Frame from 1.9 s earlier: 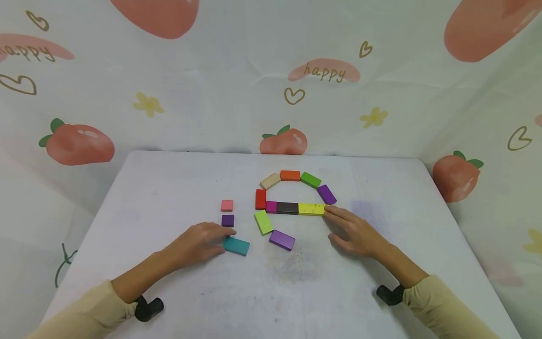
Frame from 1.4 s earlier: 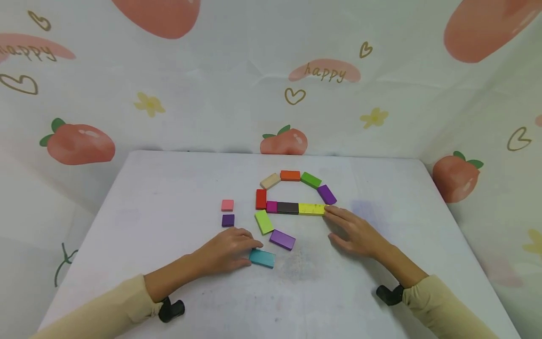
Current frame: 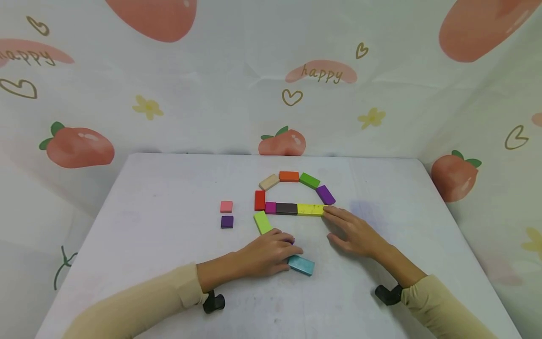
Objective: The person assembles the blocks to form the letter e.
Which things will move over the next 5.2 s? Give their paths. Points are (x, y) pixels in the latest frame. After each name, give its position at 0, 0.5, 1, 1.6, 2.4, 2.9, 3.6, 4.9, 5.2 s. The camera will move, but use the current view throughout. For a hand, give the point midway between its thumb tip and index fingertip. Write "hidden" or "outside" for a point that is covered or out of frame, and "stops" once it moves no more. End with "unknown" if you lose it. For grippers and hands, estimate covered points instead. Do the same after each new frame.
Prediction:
teal rectangular block: (302, 265) (308, 257) (310, 254) (307, 250) stops
light purple rectangular block: hidden hidden hidden (289, 248) (287, 249) (287, 249) (287, 249) (278, 242) (278, 242)
left hand: (296, 265) (303, 257) (304, 252) (300, 250) (299, 251) (299, 252) (299, 253) (223, 209) (225, 209)

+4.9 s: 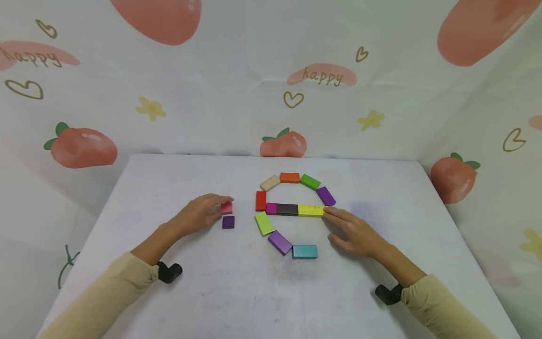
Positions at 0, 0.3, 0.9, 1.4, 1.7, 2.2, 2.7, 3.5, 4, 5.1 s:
pink square block: (227, 208) (227, 208) (220, 210) (215, 214) (210, 218) (227, 219) (262, 225) (305, 238) (318, 245) (325, 250)
left hand: (224, 209) (227, 209) (219, 210) (212, 212) (206, 215) (225, 217) (261, 223) (305, 237) (319, 245) (327, 248)

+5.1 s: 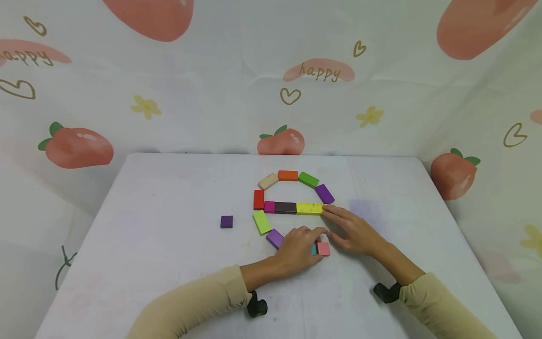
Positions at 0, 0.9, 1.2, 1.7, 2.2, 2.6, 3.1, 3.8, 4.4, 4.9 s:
dark purple square block: (226, 221) (226, 221) (226, 221) (226, 221) (230, 219) (259, 222) (307, 244) (331, 251) (337, 251) (336, 249)
left hand: (325, 246) (261, 216) (232, 210) (221, 217) (225, 215) (255, 221) (304, 242) (329, 250) (338, 250) (336, 248)

